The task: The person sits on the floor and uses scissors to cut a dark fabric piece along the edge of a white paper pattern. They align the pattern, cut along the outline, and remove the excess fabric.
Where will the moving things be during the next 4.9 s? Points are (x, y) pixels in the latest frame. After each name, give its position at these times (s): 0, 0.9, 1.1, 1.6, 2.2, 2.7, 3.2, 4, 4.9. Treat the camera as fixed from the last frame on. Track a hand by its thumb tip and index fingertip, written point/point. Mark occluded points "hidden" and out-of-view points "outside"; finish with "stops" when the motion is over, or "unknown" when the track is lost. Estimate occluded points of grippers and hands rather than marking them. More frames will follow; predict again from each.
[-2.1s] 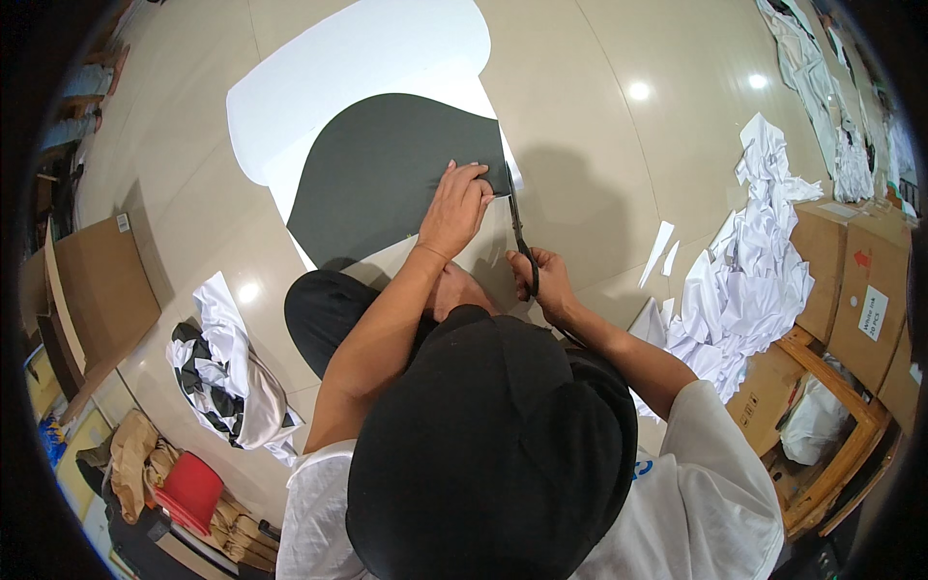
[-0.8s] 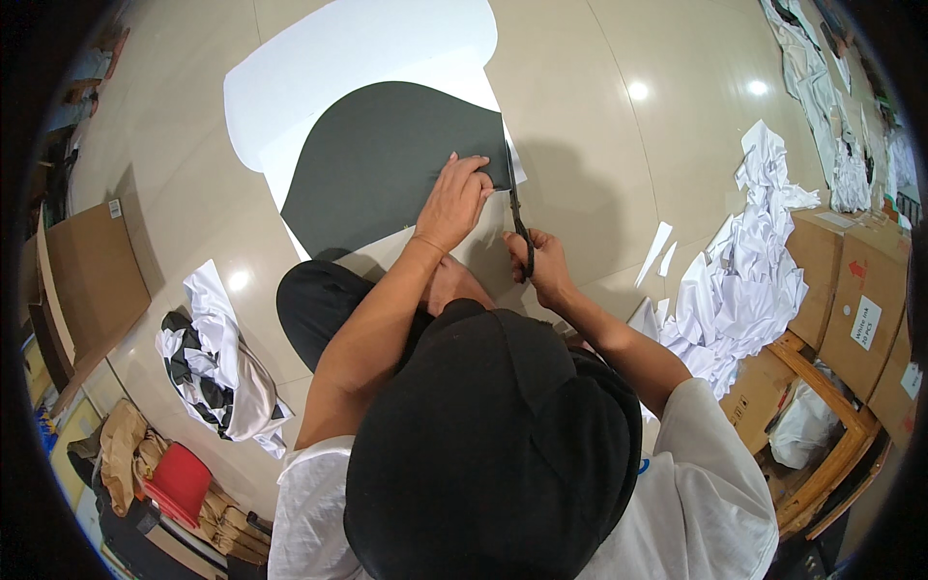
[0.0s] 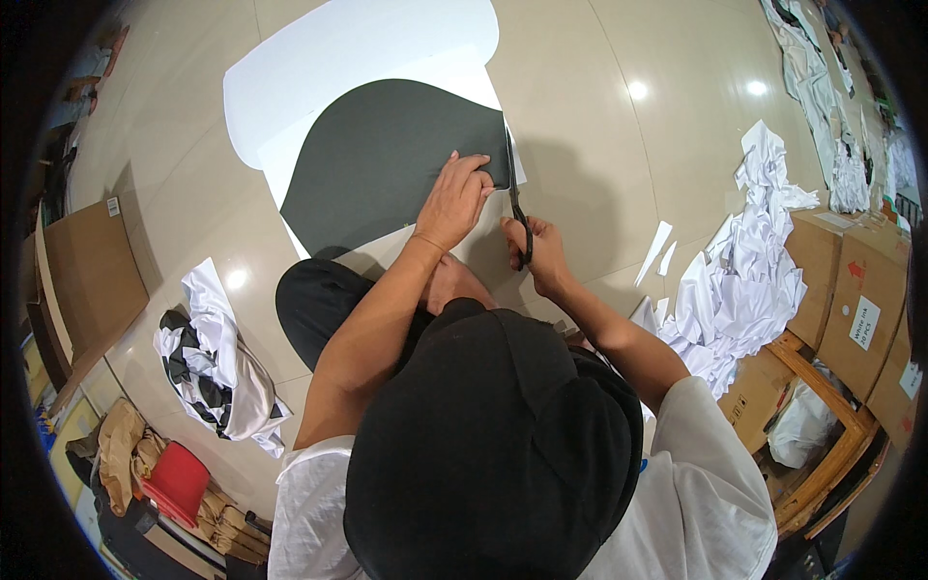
black-handled scissors: (516, 203) (515, 196) (515, 195) (516, 192) (515, 185) (595, 228) (607, 211) (521, 172) (510, 177)
dark curved fabric piece: (386, 158) (386, 158) (386, 158) (386, 158) (386, 158) (390, 161) (391, 162) (338, 167) (335, 168)
small white triangular scrap: (521, 170) (521, 170) (521, 170) (521, 170) (521, 170) (574, 186) (664, 202) stops
right hand: (505, 221)/(513, 239) (503, 213)/(512, 230) (503, 213)/(512, 227) (503, 209)/(513, 229) (500, 200)/(511, 217) (580, 249)/(581, 263) (595, 234)/(599, 253) (538, 197)/(558, 196) (527, 201)/(543, 203)

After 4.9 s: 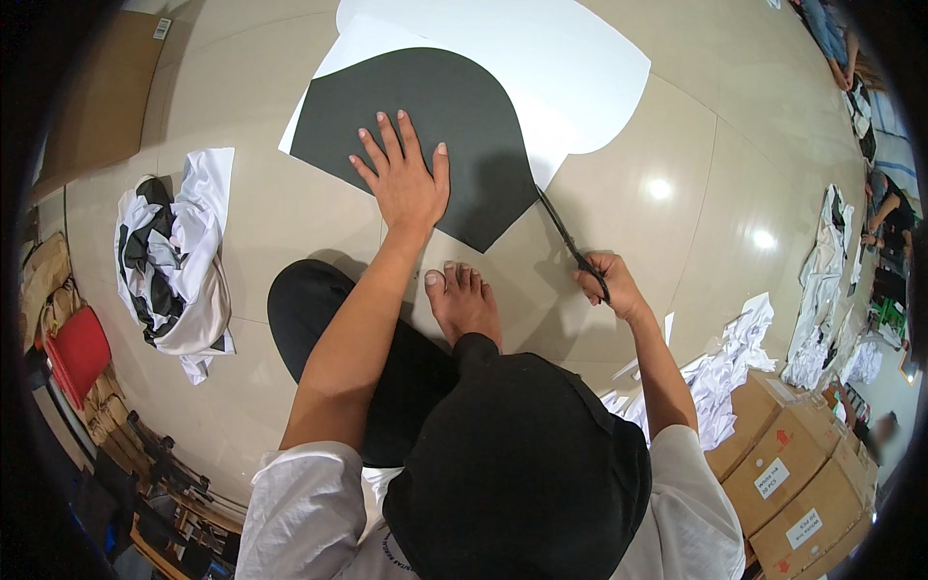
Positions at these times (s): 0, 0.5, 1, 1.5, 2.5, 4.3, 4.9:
black-handled scissors: (571, 245) (568, 246) (563, 249) (558, 246) (551, 240) (541, 207) (540, 205)
right hand: (574, 274)/(586, 283) (570, 274)/(579, 282) (562, 279)/(572, 288) (558, 273)/(567, 287) (546, 268)/(554, 279) (536, 237)/(547, 256) (534, 237)/(542, 255)

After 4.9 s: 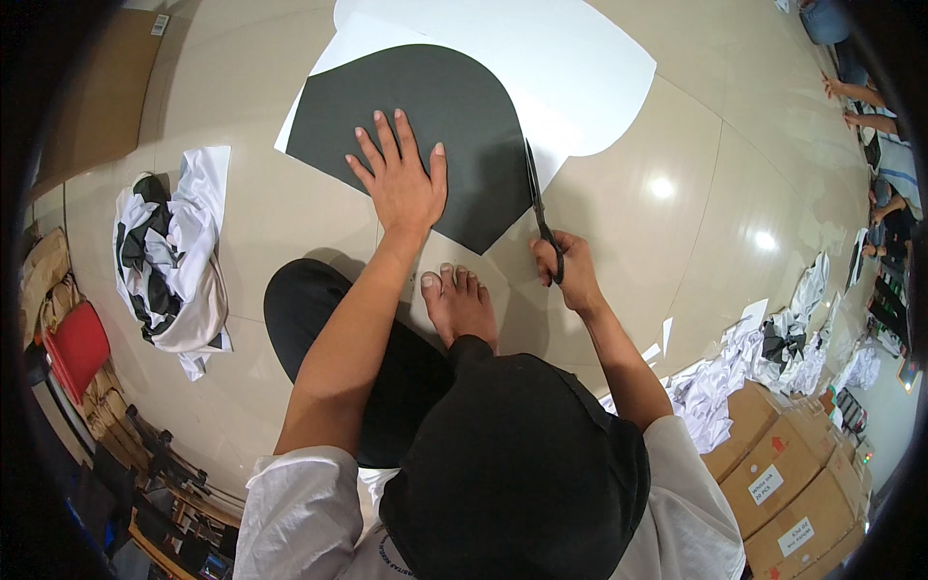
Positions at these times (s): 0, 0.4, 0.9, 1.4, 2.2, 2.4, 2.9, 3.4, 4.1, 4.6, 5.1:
black-handled scissors: (539, 207) (537, 196) (539, 196) (538, 182) (538, 166) (539, 167) (537, 149) (540, 150) (538, 136) (537, 125) (539, 124)
right hand: (532, 240)/(540, 258) (529, 221)/(538, 241) (530, 223)/(540, 241) (530, 207)/(540, 225) (531, 193)/(544, 210) (533, 196)/(546, 212) (533, 179)/(549, 196) (538, 179)/(553, 195) (539, 169)/(558, 184) (537, 152)/(557, 167) (542, 155)/(565, 166)

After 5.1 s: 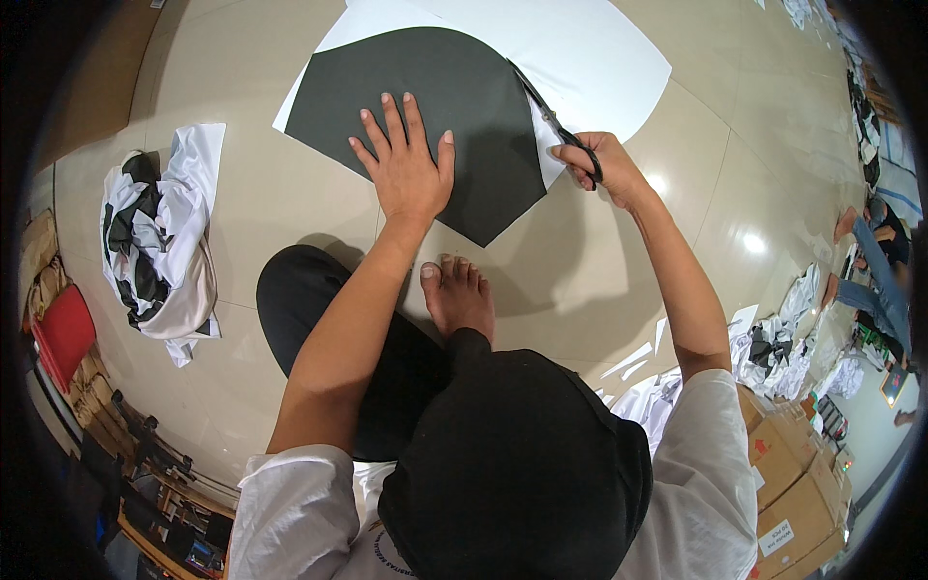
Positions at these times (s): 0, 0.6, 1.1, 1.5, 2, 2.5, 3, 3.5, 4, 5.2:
black-handled scissors: (551, 117) (548, 107) (549, 108) (546, 98) (547, 97) (543, 85) (542, 83) (543, 78) (537, 71) (533, 63)
right hand: (553, 149)/(574, 163) (549, 136)/(571, 149) (554, 143)/(575, 151) (549, 128)/(573, 139) (552, 130)/(571, 139) (549, 112)/(571, 126) (550, 113)/(569, 123) (553, 102)/(570, 115) (547, 97)/(570, 107) (545, 91)/(568, 97)

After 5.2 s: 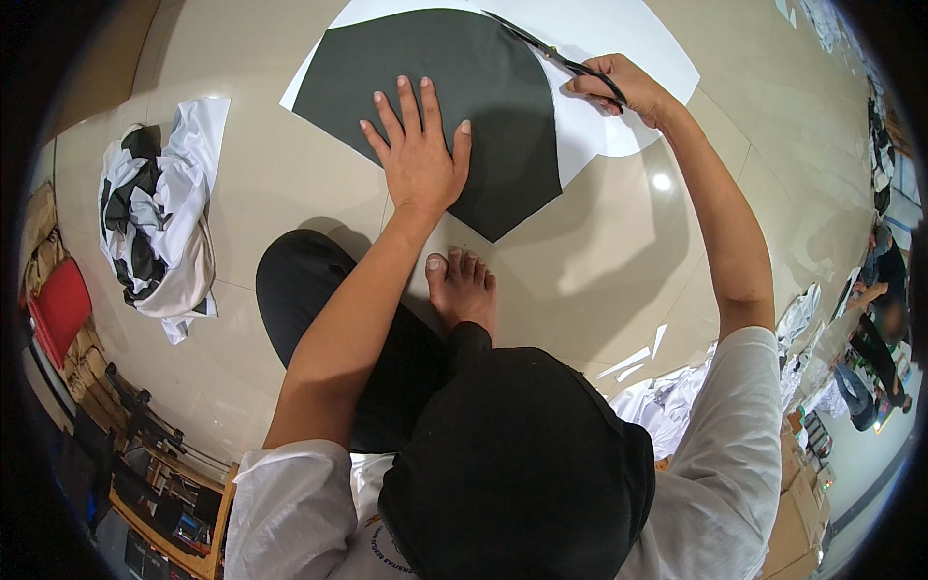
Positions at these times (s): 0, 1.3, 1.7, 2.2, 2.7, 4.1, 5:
black-handled scissors: (558, 57) (550, 45) (547, 38) (547, 33) (537, 24) (540, 13) (554, 9)
right hand: (568, 87)/(591, 96) (566, 77)/(589, 80) (558, 65)/(587, 72) (561, 63)/(587, 61) (550, 49)/(573, 52) (551, 40)/(564, 35) (537, 30)/(553, 22)

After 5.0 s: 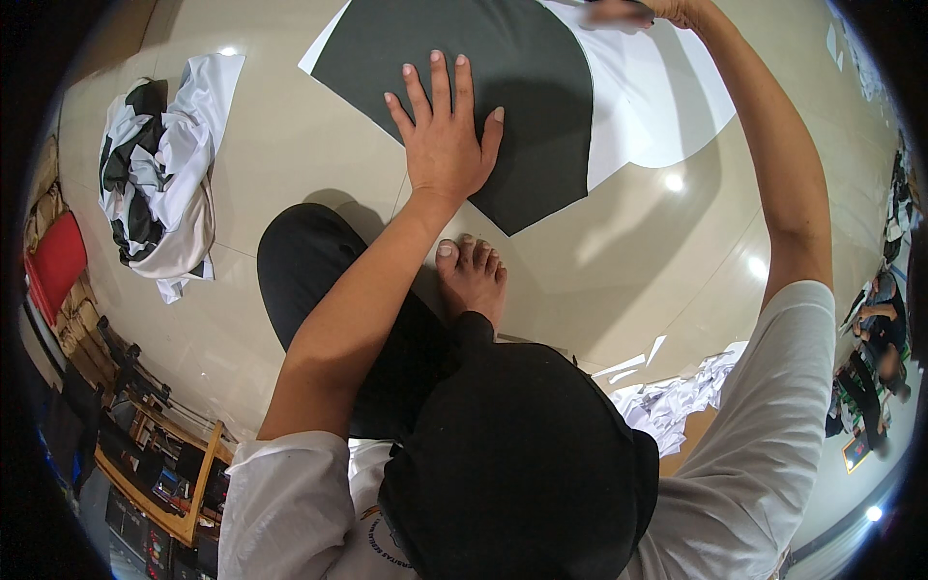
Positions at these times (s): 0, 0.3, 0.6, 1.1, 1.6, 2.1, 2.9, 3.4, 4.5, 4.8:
right hand: (587, 23)/(606, 17) (581, 15)/(597, 13) (572, 13)/(587, 10) (572, 12)/(589, 6) (554, 6)/(573, 2) (555, 6)/(574, 1) outside (533, 1)/outside (521, 1)/outside (521, 2)/outside

